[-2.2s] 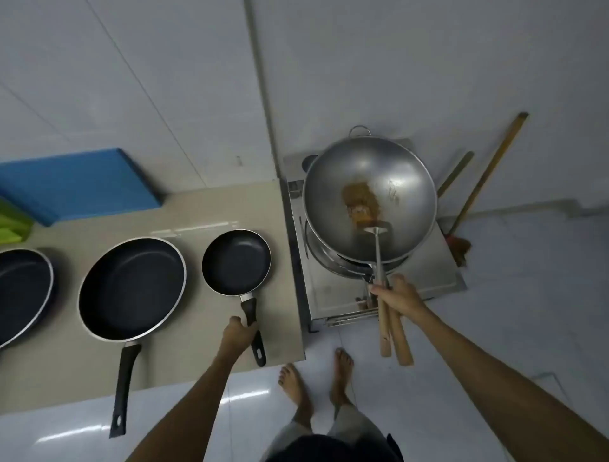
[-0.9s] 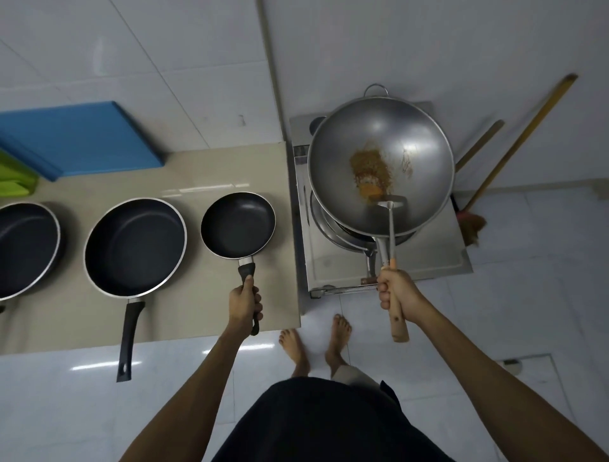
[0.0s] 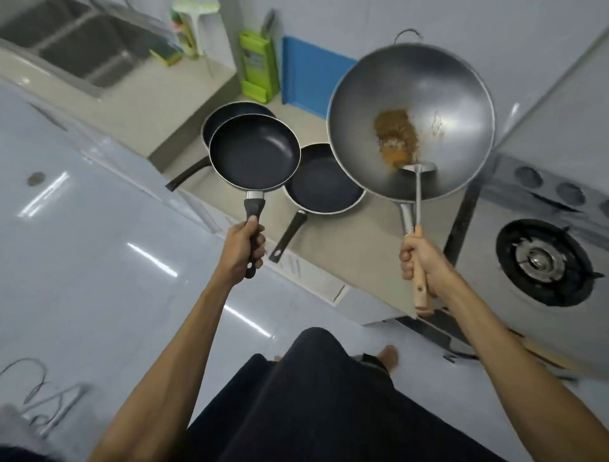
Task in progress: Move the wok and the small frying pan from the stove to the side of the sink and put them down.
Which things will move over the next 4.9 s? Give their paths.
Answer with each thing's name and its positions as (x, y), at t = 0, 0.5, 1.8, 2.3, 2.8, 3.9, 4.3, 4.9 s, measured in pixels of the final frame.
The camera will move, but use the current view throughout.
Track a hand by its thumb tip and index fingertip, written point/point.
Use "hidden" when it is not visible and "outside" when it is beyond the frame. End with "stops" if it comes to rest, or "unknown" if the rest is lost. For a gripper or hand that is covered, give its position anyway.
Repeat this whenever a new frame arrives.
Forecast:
steel wok with spatula: (411, 122) (195, 105) outside outside outside outside outside outside
small black frying pan: (254, 152) (29, 169) outside outside outside outside outside outside
left hand: (255, 217)/(261, 232) (63, 225)/(78, 236) outside outside outside outside outside outside
right hand: (403, 252)/(407, 249) (237, 200)/(236, 196) outside outside outside outside outside outside

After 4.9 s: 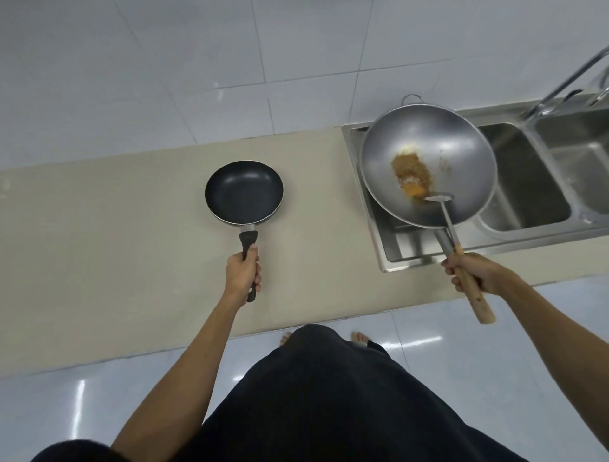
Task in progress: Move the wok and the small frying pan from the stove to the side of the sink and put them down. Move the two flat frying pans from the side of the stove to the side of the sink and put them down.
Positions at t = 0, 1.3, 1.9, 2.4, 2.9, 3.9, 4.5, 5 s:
left hand: (253, 247)/(257, 261) (261, 258)/(256, 261) (282, 259)/(246, 257) (305, 227)/(281, 214) (398, 214)/(370, 189) outside outside outside
right hand: (445, 268)/(447, 268) (434, 268)/(437, 271) (449, 248)/(458, 265) (486, 229)/(485, 219) (575, 242)/(585, 229) outside outside outside

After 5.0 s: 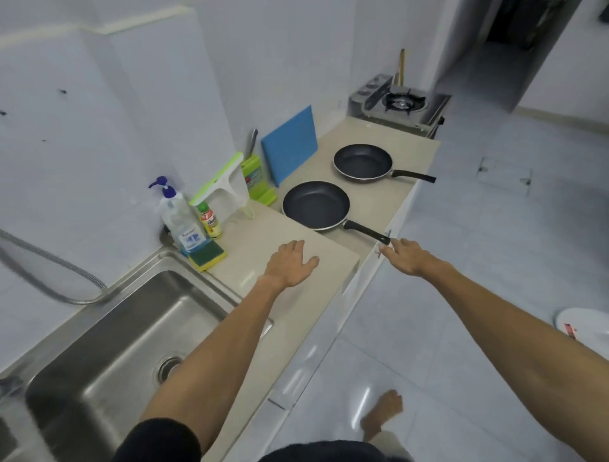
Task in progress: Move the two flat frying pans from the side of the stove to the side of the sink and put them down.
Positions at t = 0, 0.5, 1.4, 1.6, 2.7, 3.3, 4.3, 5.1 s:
large black flat frying pan: (316, 205) (316, 205) (316, 205) (316, 203) (333, 195) (322, 185) outside hidden
large black flat frying pan: (363, 162) (363, 162) (363, 162) (361, 163) (367, 155) (349, 142) (224, 356) outside
left hand: (315, 257)/(300, 243) (384, 219)/(363, 215) (376, 216)/(360, 223) (367, 215)/(353, 222) (382, 200)/(390, 208) (388, 199)/(397, 210) outside outside
right hand: (381, 244)/(392, 241) (432, 188)/(438, 185) (413, 172)/(412, 166) (406, 170)/(407, 172) (410, 165)/(418, 173) (406, 150)/(414, 157) (333, 318)/(347, 306) outside

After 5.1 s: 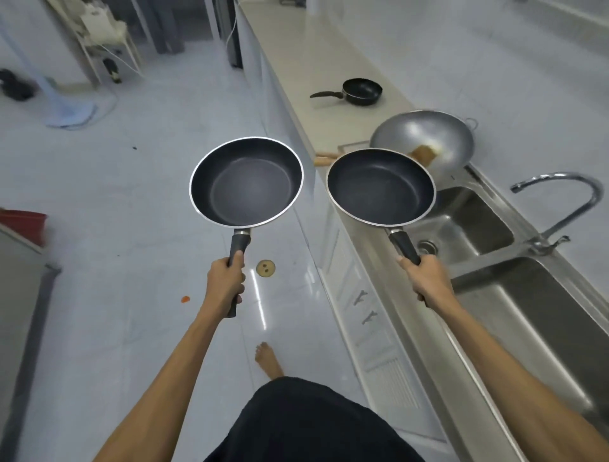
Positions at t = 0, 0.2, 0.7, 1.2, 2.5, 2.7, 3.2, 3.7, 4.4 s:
large black flat frying pan: (246, 182) (223, 131) (213, 59) (219, 26) (279, 5) (292, 7) (303, 4) stops
large black flat frying pan: (381, 188) (347, 145) (309, 86) (304, 50) (317, 35) (323, 33) (326, 29) (322, 25) (319, 30)
left hand: (240, 253)/(245, 267) (215, 194)/(219, 210) (208, 109)/(213, 124) (216, 66)/(220, 79) (259, 20)/(256, 26) (271, 19)/(267, 25) (282, 14)/(278, 20) stops
right hand: (400, 257)/(409, 276) (358, 200)/(366, 217) (314, 122)/(318, 133) (305, 75)/(309, 83) (295, 49)/(293, 58) (299, 47)/(295, 56) (302, 42)/(297, 50) (297, 39)/(293, 46) (289, 47)/(286, 52)

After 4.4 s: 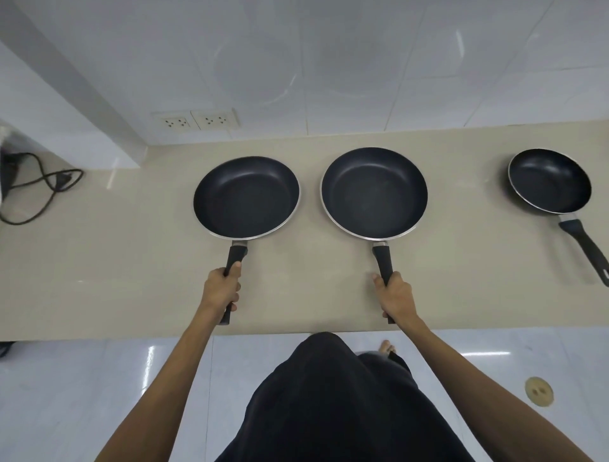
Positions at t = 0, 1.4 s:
left hand: (237, 262)/(239, 278) (251, 284)/(247, 298)

